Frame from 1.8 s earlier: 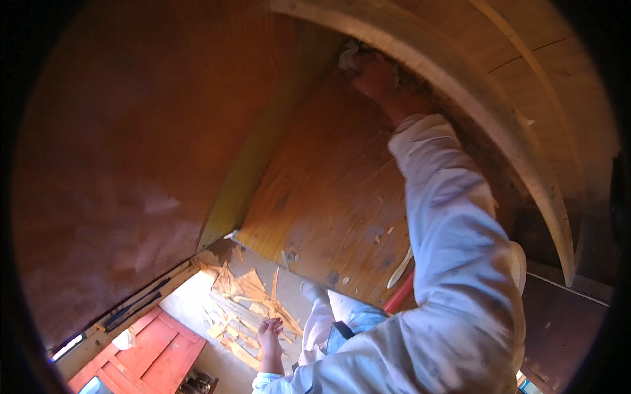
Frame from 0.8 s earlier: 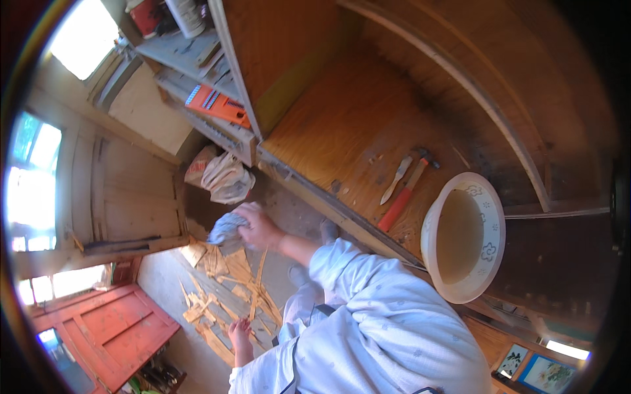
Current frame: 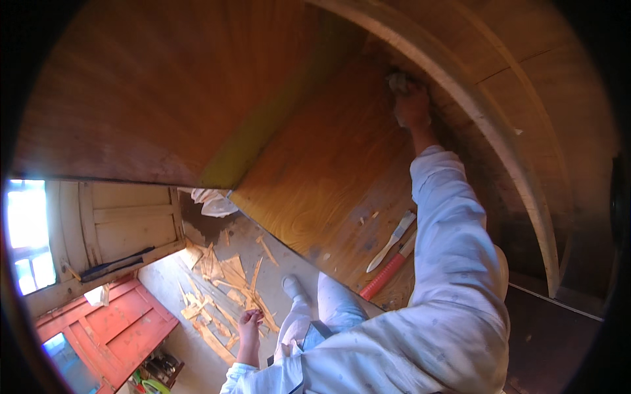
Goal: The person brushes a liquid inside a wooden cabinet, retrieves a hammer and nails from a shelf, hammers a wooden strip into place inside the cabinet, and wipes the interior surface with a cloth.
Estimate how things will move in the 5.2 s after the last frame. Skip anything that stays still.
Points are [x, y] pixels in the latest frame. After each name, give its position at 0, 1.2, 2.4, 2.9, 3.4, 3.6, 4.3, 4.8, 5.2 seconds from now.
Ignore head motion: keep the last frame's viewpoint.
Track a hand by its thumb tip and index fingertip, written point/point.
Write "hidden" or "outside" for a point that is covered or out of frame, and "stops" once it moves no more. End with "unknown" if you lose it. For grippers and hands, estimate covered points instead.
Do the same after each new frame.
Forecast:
grey-white cloth with dark trim: [398, 83] [381, 208] stops
red-handled claw hammer: [398, 261] [398, 261] [411, 242] [417, 178] [399, 134] [409, 88] [358, 90] [361, 88] [361, 79]
left hand: [256, 313]/[258, 312] [296, 216]/[302, 213] [342, 43]/[349, 42] [332, 41]/[337, 40] [333, 43]/[338, 44] [330, 49]/[336, 50] [342, 57]/[345, 61] [345, 80]/[347, 74] [362, 78]/[360, 64]
right hand: [398, 91]/[402, 82] [314, 232]/[317, 220] [385, 271]/[400, 268] [384, 192]/[385, 187] [385, 114]/[376, 112] [369, 120]/[364, 123] [342, 107]/[336, 109] [345, 104]/[340, 106] [348, 104]/[343, 107]

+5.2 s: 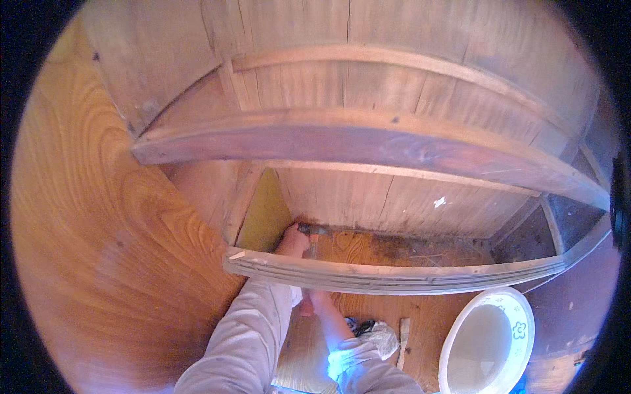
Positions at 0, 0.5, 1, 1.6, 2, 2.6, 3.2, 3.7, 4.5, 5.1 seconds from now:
red-handled claw hammer: [313, 252] [303, 251] [309, 258] [321, 257] [322, 257] [323, 258] [317, 257] [330, 260] [315, 261] [317, 261]
left hand: [317, 238]/[310, 227] [310, 237]/[309, 227] [306, 241]/[304, 232] [310, 244]/[309, 234] [312, 248]/[312, 237] [314, 243]/[312, 237] [308, 245]/[306, 239] [311, 247]/[309, 238] [308, 251]/[306, 246] [311, 248]/[308, 244]

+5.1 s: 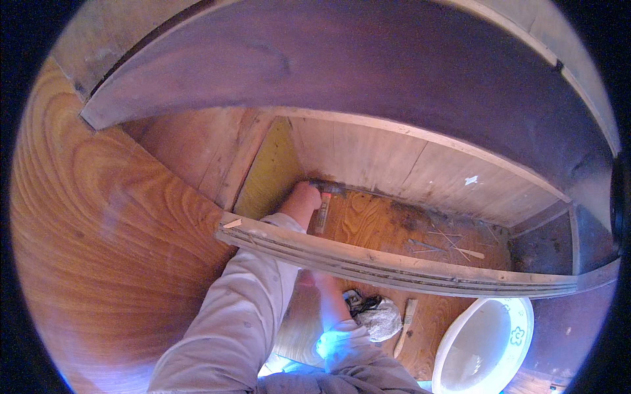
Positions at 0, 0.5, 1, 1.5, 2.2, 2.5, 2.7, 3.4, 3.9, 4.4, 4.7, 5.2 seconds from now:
red-handled claw hammer: [321, 222] [317, 219] [337, 225] [357, 267] [339, 274] [339, 273] [330, 268] [311, 235] [311, 228] stops
left hand: [316, 204]/[313, 199] [315, 203]/[311, 198] [322, 195]/[321, 192] [322, 195]/[324, 193] [288, 182]/[292, 181] [284, 177]/[288, 175] [287, 171]/[292, 169] [296, 167]/[295, 167] [302, 170]/[298, 170] [294, 168]/[293, 168] stops
right hand: [316, 239]/[314, 241] [320, 240]/[318, 242] [336, 248]/[333, 250] [350, 273]/[350, 272] [328, 287]/[328, 286] [327, 284]/[326, 281] [320, 278]/[318, 274] [302, 242]/[299, 240] [303, 233]/[299, 233] stops

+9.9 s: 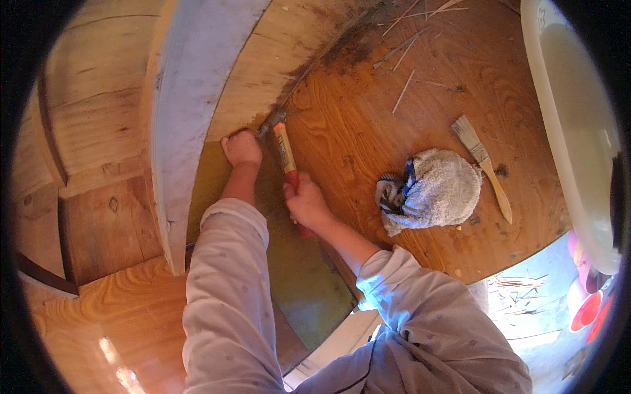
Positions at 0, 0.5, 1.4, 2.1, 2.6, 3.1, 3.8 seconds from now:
red-handled claw hammer: [290, 167] [292, 168] [281, 173] [306, 176] [289, 174] [282, 173] [279, 173]
left hand: [247, 142]/[248, 145] [244, 156]/[241, 151] [246, 150]/[241, 143] [241, 147]/[238, 135] stops
right hand: [287, 186]/[292, 183] [286, 184]/[292, 185] [280, 186]/[287, 183] [298, 195]/[305, 191] [283, 192]/[288, 190] [282, 189]/[288, 186] [278, 188]/[285, 184]

